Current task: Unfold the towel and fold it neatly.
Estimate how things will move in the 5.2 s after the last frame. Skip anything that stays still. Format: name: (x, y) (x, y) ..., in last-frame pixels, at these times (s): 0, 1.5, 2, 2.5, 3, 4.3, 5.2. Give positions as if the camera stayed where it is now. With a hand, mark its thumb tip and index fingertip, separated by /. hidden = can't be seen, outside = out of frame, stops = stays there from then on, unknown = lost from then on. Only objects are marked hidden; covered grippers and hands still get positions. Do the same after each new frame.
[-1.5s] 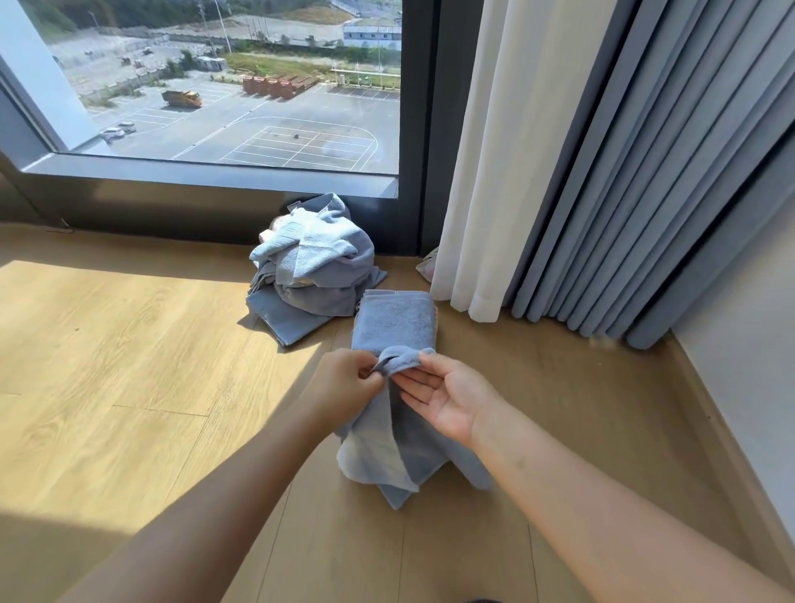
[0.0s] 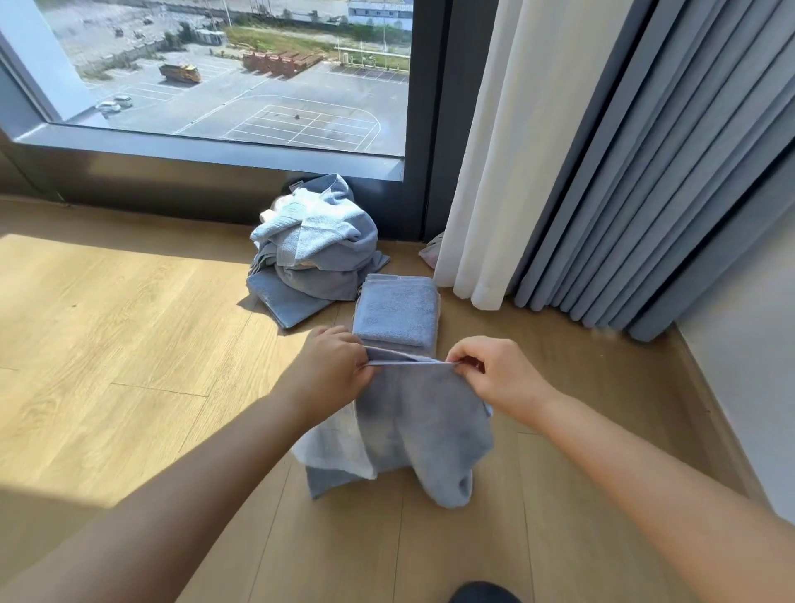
blue towel with woven stripes: (400, 420) (405, 381) (406, 395) (401, 385) (407, 359) (408, 479) (404, 469)
left hand: (374, 365)/(356, 388) (279, 364)/(268, 365) (257, 396)/(259, 393) (241, 347)/(282, 315) (248, 281)/(266, 275) (293, 444)/(306, 437) (314, 490)/(309, 493)
right hand: (458, 364)/(445, 367) (528, 302)/(528, 308) (557, 322)/(550, 336) (548, 313)/(545, 312) (553, 288)/(551, 287) (523, 453)/(516, 454) (487, 449)/(489, 458)

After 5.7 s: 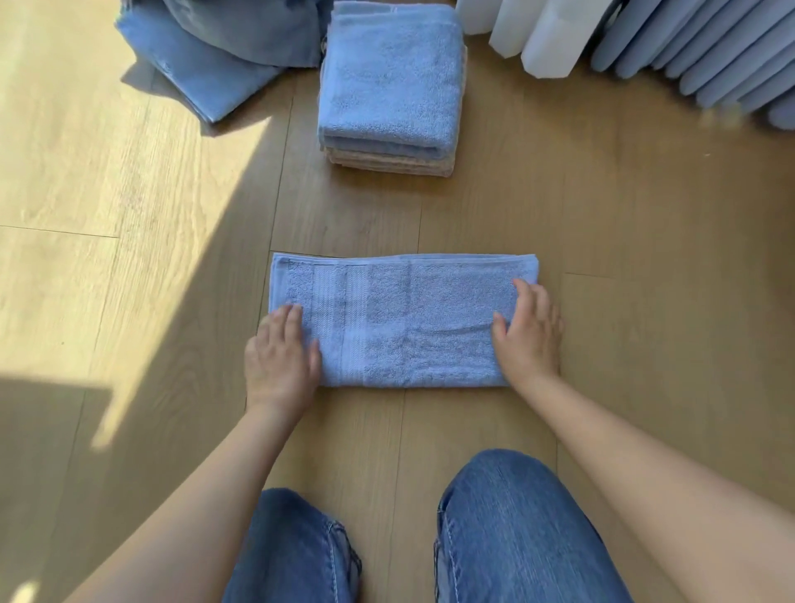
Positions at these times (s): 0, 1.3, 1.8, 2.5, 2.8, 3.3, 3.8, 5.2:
blue towel with woven stripes: (404, 321) (402, 323) (395, 318) (405, 314) (378, 302) (327, 319) (323, 310) (323, 310)
left hand: (311, 334)/(289, 302) (321, 300)/(301, 264) (511, 360)/(520, 359) (519, 369)/(535, 361) (464, 347)/(478, 338) (257, 394)/(280, 356) (315, 328)/(307, 287) (318, 307)/(289, 271)
right hand: (502, 309)/(520, 278) (510, 306)/(537, 273) (515, 275)/(511, 272) (513, 277)/(522, 273) (451, 211)/(466, 202) (262, 288)/(269, 259) (341, 294)/(349, 252) (336, 305)/(353, 277)

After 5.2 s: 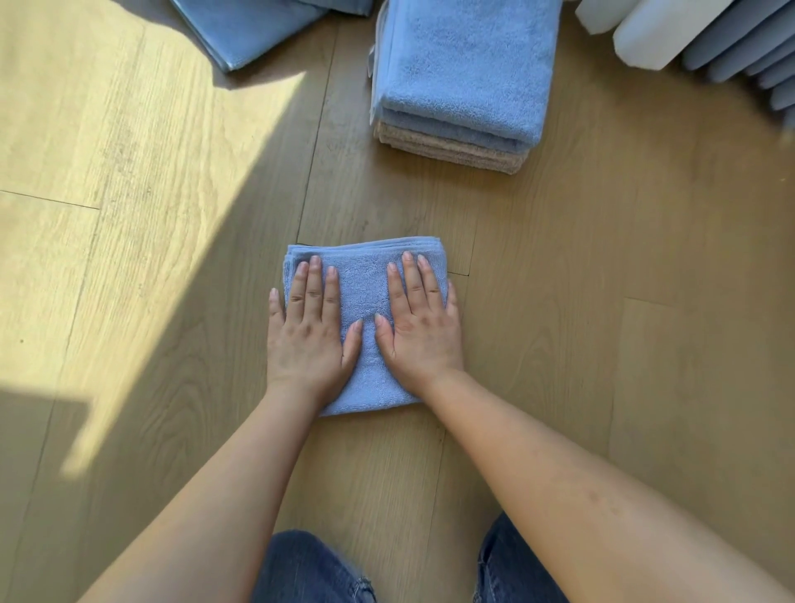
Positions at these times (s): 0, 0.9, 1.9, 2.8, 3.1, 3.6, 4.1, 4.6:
blue towel with woven stripes: (365, 323) (385, 391) hidden outside (478, 34) (473, 39) (472, 26) (472, 26)
left hand: (359, 319)/(320, 269) (338, 388)/(311, 377) unknown
right hand: (377, 316)/(393, 280) (415, 382)/(439, 324) unknown

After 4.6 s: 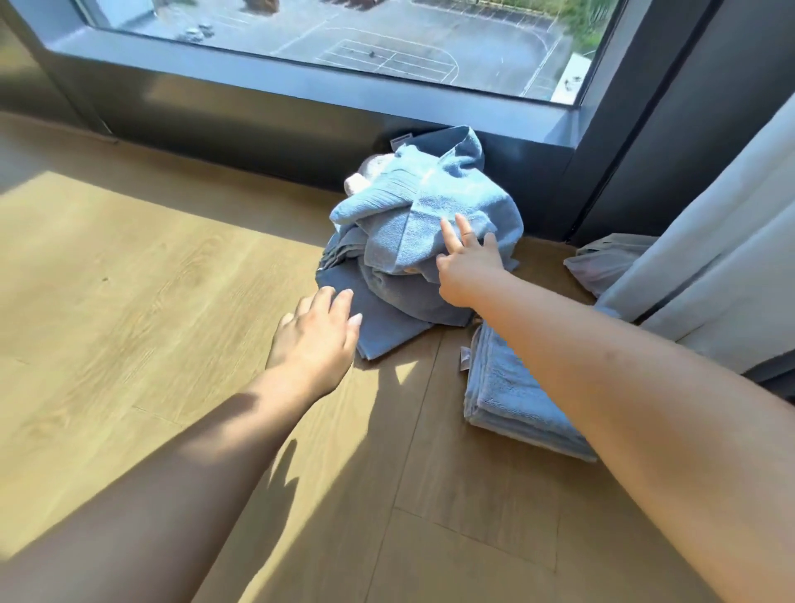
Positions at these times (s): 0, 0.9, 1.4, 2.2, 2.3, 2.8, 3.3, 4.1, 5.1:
blue terry towel: (429, 205) (398, 348) (380, 547) outside outside outside outside outside outside
left hand: (355, 306)/(344, 279) (355, 365)/(348, 351) outside/(324, 596) outside outside outside outside outside outside
right hand: (450, 274)/(443, 257) (383, 447)/(368, 447) outside outside outside outside outside (586, 592)/(586, 555) outside

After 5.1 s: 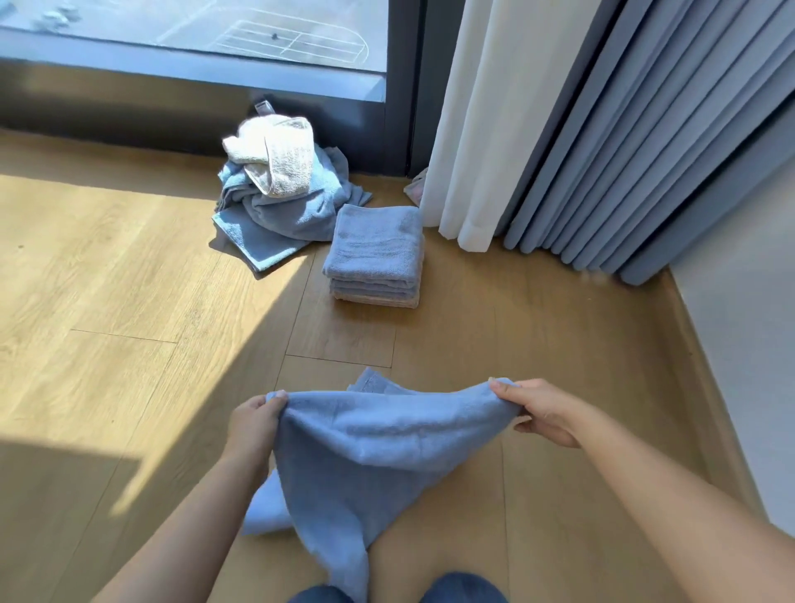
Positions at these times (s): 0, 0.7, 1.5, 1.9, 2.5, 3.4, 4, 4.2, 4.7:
blue towel with woven stripes: (375, 244) (375, 244) (375, 244) (375, 244) (375, 244) (395, 453) (393, 446) stops
blue terry towel: (366, 448) (424, 312) (413, 312) (404, 319) (413, 305) (397, 448) (394, 435) stops
left hand: (285, 395)/(292, 407) (254, 240)/(264, 226) (228, 242)/(229, 243) (229, 250)/(234, 244) (216, 258)/(224, 250) (275, 412)/(281, 413) (308, 426)/(294, 419) (299, 435)/(280, 416) (344, 398)/(349, 374)
right hand: (484, 384)/(482, 398) (595, 266)/(585, 242) (581, 240)/(577, 253) (569, 260)/(565, 265) (607, 262)/(594, 264) (518, 431)/(508, 430) (483, 428)/(491, 423) (487, 433)/(506, 414) (451, 405)/(445, 375)

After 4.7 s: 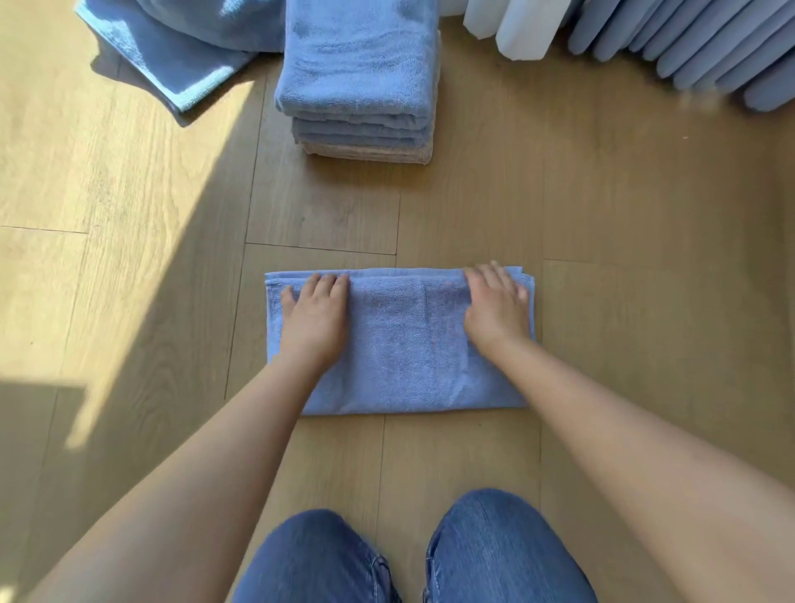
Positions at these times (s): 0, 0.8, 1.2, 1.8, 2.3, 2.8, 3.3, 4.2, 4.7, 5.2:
blue terry towel: (400, 341) (403, 338) (400, 332) (400, 332) (402, 335) (395, 337) (400, 338) (382, 331) (357, 342) (341, 342)
left hand: (333, 300)/(337, 267) (296, 281)/(281, 262) (397, 328)/(382, 293) (315, 293)/(282, 258) (453, 370)/(459, 359) (521, 388)/(524, 374) (513, 406)/(526, 398) (421, 385)/(425, 384) (289, 407)/(293, 397) (263, 399)/(271, 383)
right hand: (478, 302)/(469, 262) (502, 279)/(495, 251) (399, 327)/(407, 286) (484, 311)/(504, 277) (504, 290)/(518, 288) (514, 318)/(519, 317) (516, 304)/(518, 305) (422, 248)/(429, 228) (296, 292)/(297, 266) (380, 358)/(376, 323)

